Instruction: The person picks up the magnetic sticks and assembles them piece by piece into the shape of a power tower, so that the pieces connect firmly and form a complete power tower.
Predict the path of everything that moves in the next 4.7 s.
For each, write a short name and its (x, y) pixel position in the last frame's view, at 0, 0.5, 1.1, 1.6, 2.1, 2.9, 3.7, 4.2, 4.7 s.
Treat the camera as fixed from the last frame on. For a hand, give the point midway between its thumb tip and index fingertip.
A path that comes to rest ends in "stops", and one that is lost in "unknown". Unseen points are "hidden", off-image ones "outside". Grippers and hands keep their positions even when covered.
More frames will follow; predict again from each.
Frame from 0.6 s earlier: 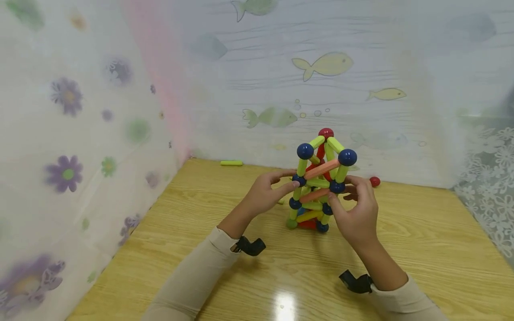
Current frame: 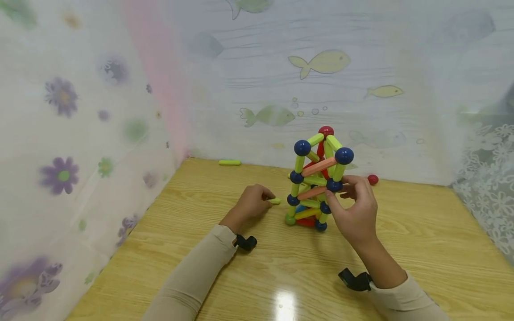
magnetic stick and ball tower: (316, 181) (316, 181) (315, 181) (315, 181) (313, 182) (309, 188) (327, 187) (331, 186) (331, 187)
short lime green magnetic stick: (274, 202) (298, 133) (322, 151) (320, 152) (318, 151) (305, 153) (324, 150) (329, 149) (329, 148)
long orange magnetic stick: hidden hidden hidden hidden hidden hidden (298, 172) (304, 174) (276, 177)
left hand: (271, 199) (295, 138) (321, 151) (306, 146) (295, 172) (289, 167) (287, 177) (294, 177) (271, 182)
right hand: (330, 186) (331, 187) (329, 186) (328, 186) (326, 188) (326, 183) (341, 179) (345, 177) (345, 177)

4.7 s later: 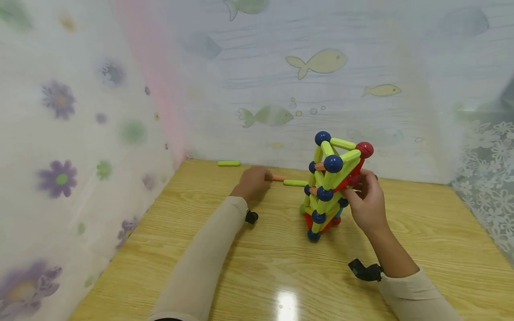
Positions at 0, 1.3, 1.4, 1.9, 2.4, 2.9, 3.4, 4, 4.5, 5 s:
magnetic stick and ball tower: (330, 187) (315, 192) (315, 192) (316, 192) (316, 189) (299, 194) (296, 193) (298, 187) stops
short lime green magnetic stick: (328, 149) (314, 151) (314, 151) (314, 151) (318, 146) (308, 147) (306, 147) (308, 144) (319, 157) (320, 156)
long orange magnetic stick: (275, 177) (311, 136) (311, 136) (311, 136) (310, 127) (289, 116) (286, 116) (297, 105) (326, 120) (326, 120)
long lime green magnetic stick: (296, 183) (296, 183) (296, 183) (284, 166) (274, 151) (298, 139) (294, 135) (288, 129) (297, 124) (297, 124)
left hand: (271, 182) (296, 135) (293, 145) (287, 188) (272, 151) (294, 138) (292, 138) (284, 156) (247, 148) (222, 164)
right hand: (343, 177) (323, 192) (323, 191) (322, 191) (321, 192) (297, 201) (303, 200) (311, 196) (300, 213) (301, 215)

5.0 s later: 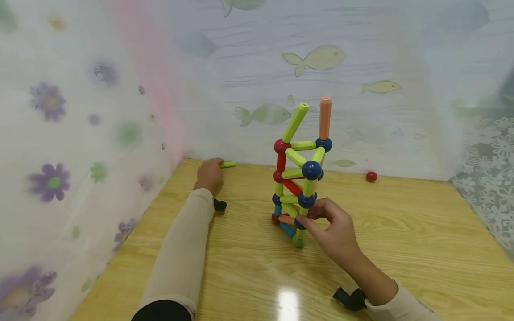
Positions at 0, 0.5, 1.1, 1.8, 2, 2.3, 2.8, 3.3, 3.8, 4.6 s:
short lime green magnetic stick: (319, 155) (315, 159) (304, 163) stops
long orange magnetic stick: (324, 118) (326, 122) (320, 125) (321, 126) (324, 127) (331, 132) (331, 132) (331, 132) (325, 135) (318, 136)
long lime green magnetic stick: (295, 123) (294, 123) (294, 114) (287, 121) (292, 118) (303, 120) (304, 119) (305, 118) (302, 120) (295, 127)
long lime green magnetic stick: (226, 164) (228, 169) (287, 135) (290, 138) (291, 138) (293, 138) stops
red magnetic ball: (371, 177) (371, 177) (371, 177) (371, 177) (371, 177) (372, 178) (363, 171) (350, 95) (326, 97) (314, 102)
left hand: (219, 164) (226, 172) (285, 139) (289, 157) (290, 158) (292, 159) (295, 130) (302, 118) (301, 119) (284, 172)
right hand: (300, 215) (295, 219) (289, 222) (365, 177) (371, 176) (367, 179) (356, 167) (345, 95) (321, 97) (324, 149)

